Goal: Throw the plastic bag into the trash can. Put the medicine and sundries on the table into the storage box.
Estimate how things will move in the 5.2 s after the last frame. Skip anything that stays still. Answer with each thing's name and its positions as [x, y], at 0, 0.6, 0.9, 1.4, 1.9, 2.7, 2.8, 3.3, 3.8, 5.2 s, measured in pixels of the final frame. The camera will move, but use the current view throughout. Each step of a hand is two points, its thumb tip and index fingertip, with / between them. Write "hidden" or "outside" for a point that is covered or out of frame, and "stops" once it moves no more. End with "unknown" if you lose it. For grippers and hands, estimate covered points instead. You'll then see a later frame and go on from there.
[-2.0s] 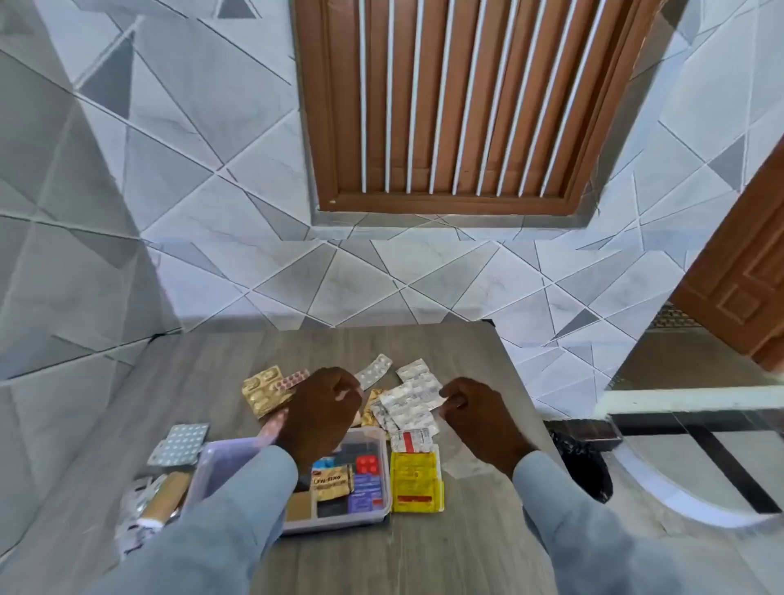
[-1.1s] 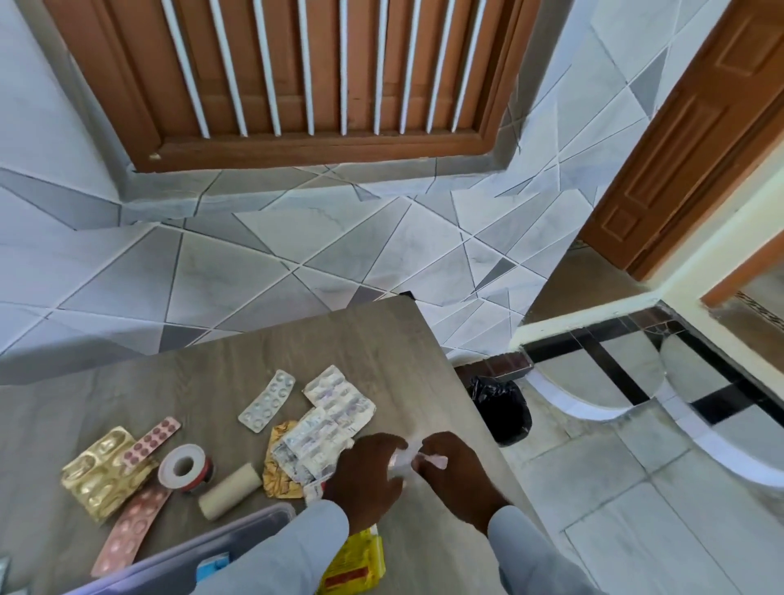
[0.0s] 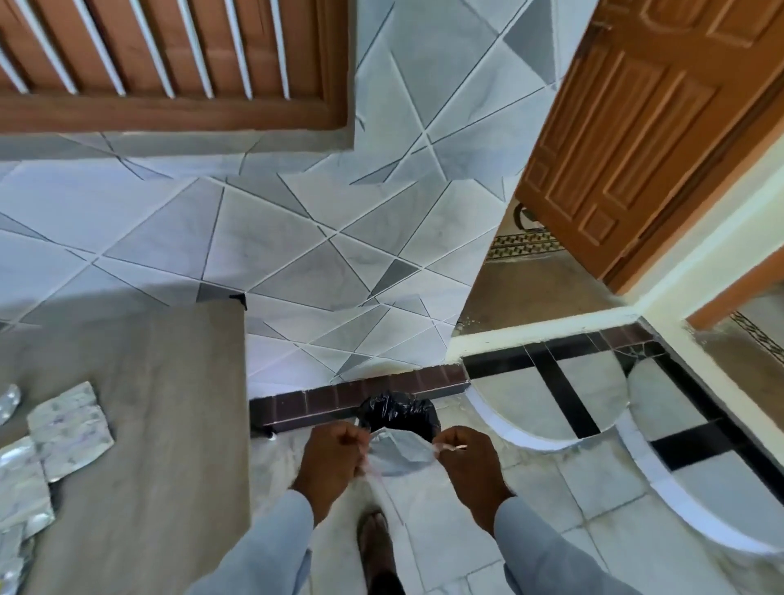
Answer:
clear plastic bag: [399, 451] [396, 401] [393, 421] hidden hidden hidden hidden hidden hidden hidden
left hand: [352, 455]/[369, 450] [390, 401]/[393, 405] [392, 414]/[392, 419] [375, 406]/[380, 403] [339, 285]/[347, 278] unknown
right hand: [440, 451]/[433, 453] [419, 400]/[415, 406] [413, 422]/[410, 424] [400, 404]/[398, 399] [351, 282]/[344, 266] unknown

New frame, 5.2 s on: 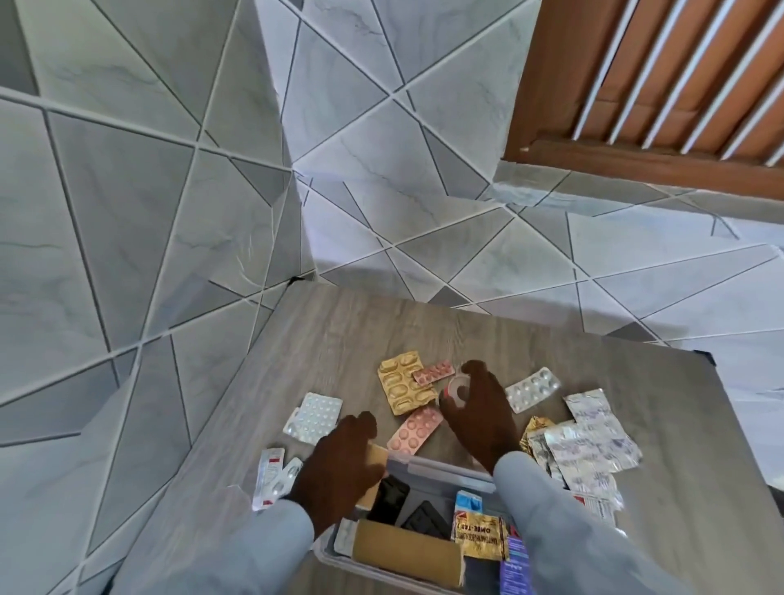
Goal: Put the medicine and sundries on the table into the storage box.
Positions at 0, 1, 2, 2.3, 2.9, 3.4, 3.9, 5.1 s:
red and white tape roll: [458, 390] [382, 487] [380, 480] stops
cream gauze roll: [494, 449] [494, 449] [455, 430] [380, 504] [332, 536] [431, 499] [405, 502] [388, 507]
small tan bandage roll: [372, 472] hidden [350, 476] [356, 476] [346, 484] [346, 490] [346, 497] [346, 497]
left hand: [386, 460]/[379, 432] [352, 481]/[361, 464] [347, 469]/[363, 436] [324, 544]/[325, 518] [318, 527]/[339, 493] [344, 500]/[362, 478] [315, 466]/[328, 456] [244, 530]/[245, 523]
right hand: [442, 395]/[459, 372] [391, 480]/[401, 478] [450, 448]/[457, 415] [378, 523]/[384, 478] [332, 550]/[347, 507] [420, 492]/[448, 499] [403, 490]/[424, 491] [232, 526]/[233, 537]

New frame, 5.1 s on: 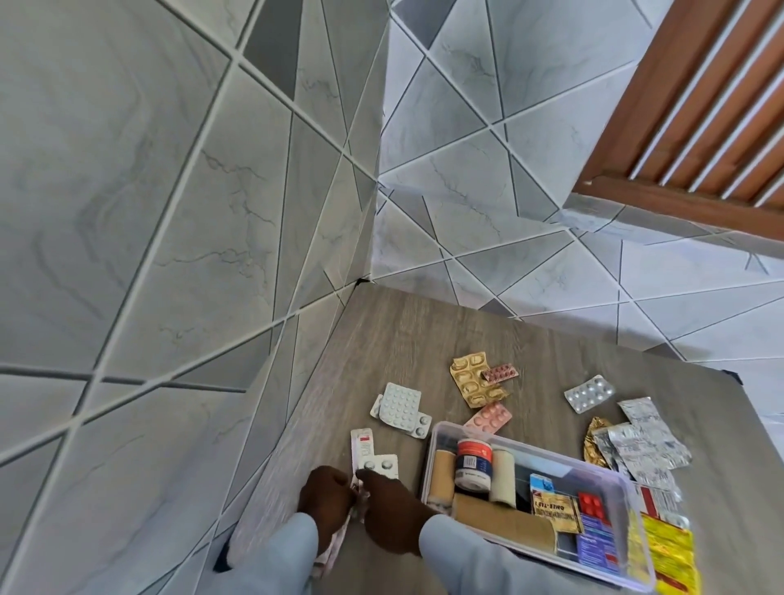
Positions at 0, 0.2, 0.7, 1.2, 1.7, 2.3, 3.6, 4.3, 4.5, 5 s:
bunch of white and red pill strips: [365, 472] [356, 486] [359, 463] [568, 480] [545, 494] [541, 510] [522, 502] stops
large yellow sachets: [668, 552] [668, 552] [668, 552] [668, 552] [668, 552] [668, 552] [701, 495] [563, 515] [560, 516] [570, 525]
left hand: [357, 499]/[358, 493] [347, 496]/[359, 488] [375, 439]/[382, 433] [570, 471]/[587, 452] [552, 479]/[560, 459] [575, 481]/[579, 470] [690, 484]/[675, 460] [552, 488]/[552, 457] [540, 510]/[553, 479] [582, 465]/[576, 462]
right hand: [350, 493]/[353, 503] [362, 470]/[362, 489] [389, 448]/[382, 414] [582, 496]/[624, 449] [604, 502]/[589, 476] [601, 512]/[582, 492] [721, 502]/[702, 480] [599, 506]/[599, 467] [589, 525]/[584, 502] [659, 506]/[664, 499]

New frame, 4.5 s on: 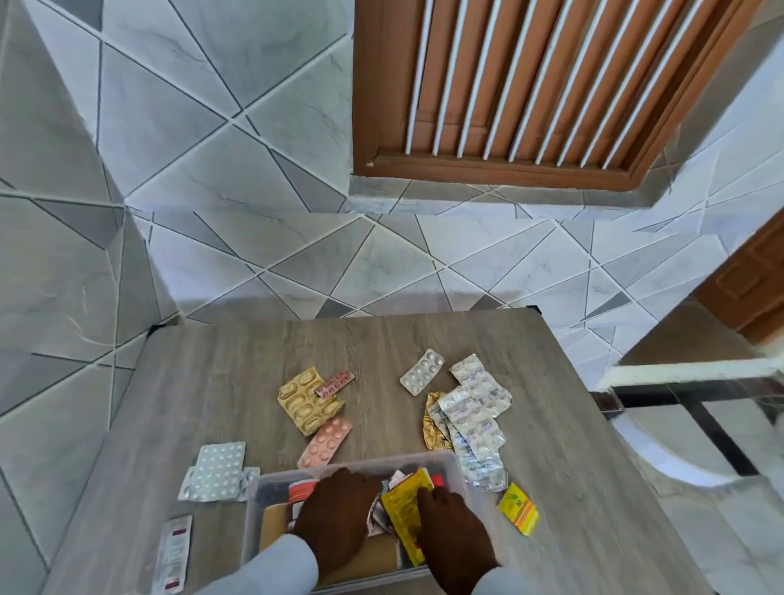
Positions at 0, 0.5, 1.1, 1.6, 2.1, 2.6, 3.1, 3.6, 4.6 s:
bunch of silver foil blister packs: [467, 428] [467, 428] [461, 422] [452, 406] [435, 389] [391, 502] [408, 523] [389, 519] [408, 526]
left hand: [372, 531]/[383, 489] [402, 466]/[398, 464] [469, 426]/[436, 405] [445, 403]/[447, 382] [424, 386]/[414, 361] [383, 474]/[388, 426] [411, 485]/[422, 464] [377, 527]/[379, 487] [472, 451]/[477, 447]
right hand: [425, 518]/[421, 494] [477, 472]/[482, 460] [475, 426]/[483, 427] [471, 425]/[479, 421] [464, 400]/[478, 370] [455, 489]/[452, 491] [434, 503]/[427, 465] [431, 519]/[414, 489] [513, 521]/[513, 473]

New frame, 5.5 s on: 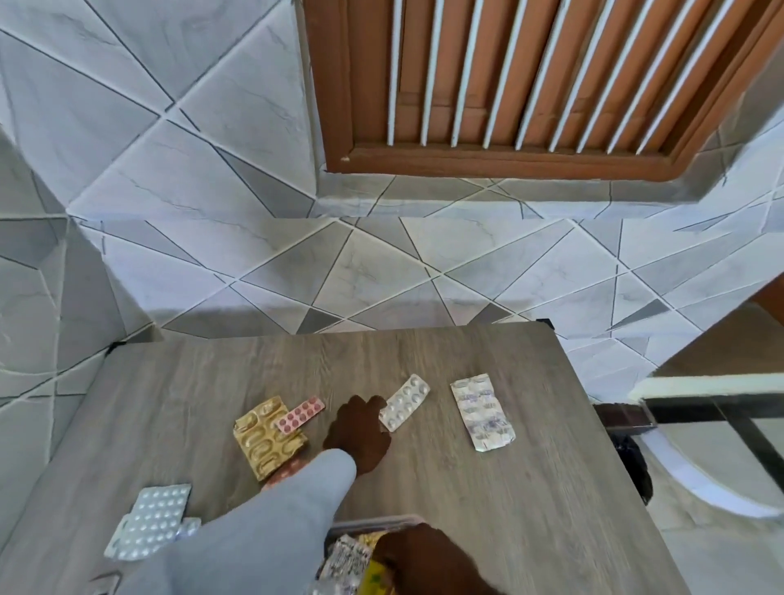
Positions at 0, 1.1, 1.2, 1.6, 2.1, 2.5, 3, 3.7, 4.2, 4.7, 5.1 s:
small yellow packet: [376, 577] [387, 564] [387, 564] [387, 564] hidden hidden hidden hidden hidden hidden hidden
silver strip of round tablets: [403, 402] outside outside outside hidden hidden hidden hidden hidden hidden hidden
white foil blister pack: [483, 412] [483, 412] [483, 412] [435, 447] [342, 593] outside outside outside hidden hidden hidden
pale blue blister packs: [152, 521] [152, 521] [152, 521] [152, 521] [152, 521] [166, 523] [174, 512] [157, 500] outside outside outside
gold and pink blister packs: [268, 438] [268, 438] [268, 438] [268, 438] [268, 438] [268, 438] [259, 443] [318, 485] outside [316, 589] [324, 586]
silver-backed orange pill strip: [103, 585] [103, 585] [103, 585] [103, 585] [103, 585] [103, 585] [103, 585] [103, 585] [103, 585] [103, 585] outside
left hand: [388, 428]/[384, 402] outside/[369, 563] [381, 580]/[367, 550] [328, 549]/[325, 546] [221, 483]/[224, 484] [181, 499]/[164, 463] [166, 550]/[149, 481] [121, 515]/[138, 448] outside/[250, 577] outside/[254, 591] outside
right hand: [387, 557]/[378, 552] [447, 504]/[464, 499] [464, 472]/[481, 439] [446, 493]/[446, 459] outside [302, 489]/[321, 465] [256, 467]/[303, 442] [335, 495]/[322, 492] outside/[386, 555] outside/[343, 588] [311, 542]/[315, 506]

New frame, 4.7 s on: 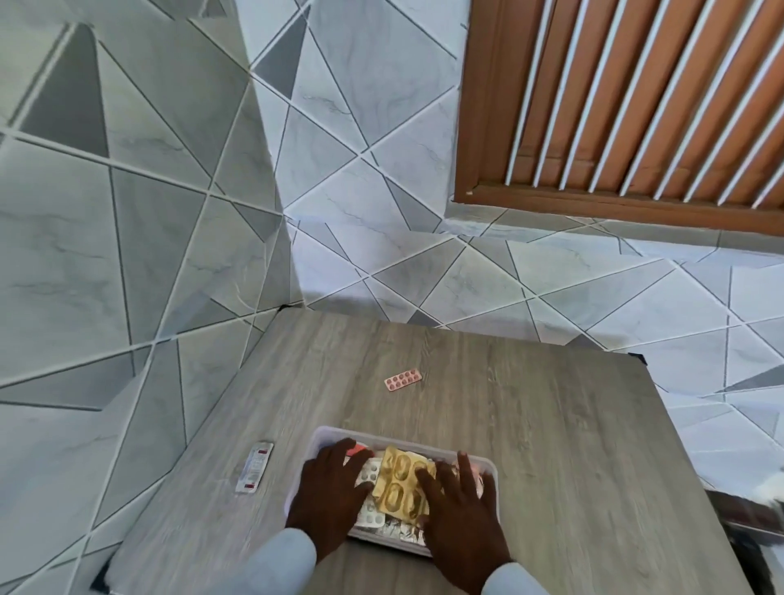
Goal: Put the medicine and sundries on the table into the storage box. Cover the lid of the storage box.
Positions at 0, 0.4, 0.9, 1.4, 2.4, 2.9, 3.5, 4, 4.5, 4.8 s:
gold and pink blister packs: [404, 486] [410, 486] [410, 486] [410, 486] [447, 507] [444, 482] stops
small red pill strip: [402, 379] [402, 379] [393, 373] [380, 374] [335, 479] stops
silver-backed orange pill strip: [254, 467] [255, 453] [263, 409] [310, 423] [331, 447] stops
clear plastic storage box: [392, 493] [392, 493] [392, 493] [392, 493] [392, 493] [392, 493] [420, 475] [452, 467] [441, 469] [410, 470]
dark storage box lid: hidden hidden hidden hidden hidden hidden [379, 531] [392, 514] [268, 400] [296, 397]
left hand: [363, 489]/[367, 462] [271, 463]/[250, 441] [263, 422]/[270, 415] [324, 447]/[332, 428] [301, 492]/[307, 453] [300, 470]/[301, 458] [311, 453]/[328, 453] [314, 471]/[308, 463] [226, 345]/[225, 359] [327, 362]/[317, 345]
right hand: [426, 538]/[425, 488] [411, 437]/[416, 419] [403, 393]/[396, 365] [387, 382]/[392, 388] [464, 505]/[454, 491] [506, 499]/[513, 490] [520, 522]/[503, 520] [554, 481]/[537, 483] [533, 479]/[525, 483] [496, 482]/[500, 481]

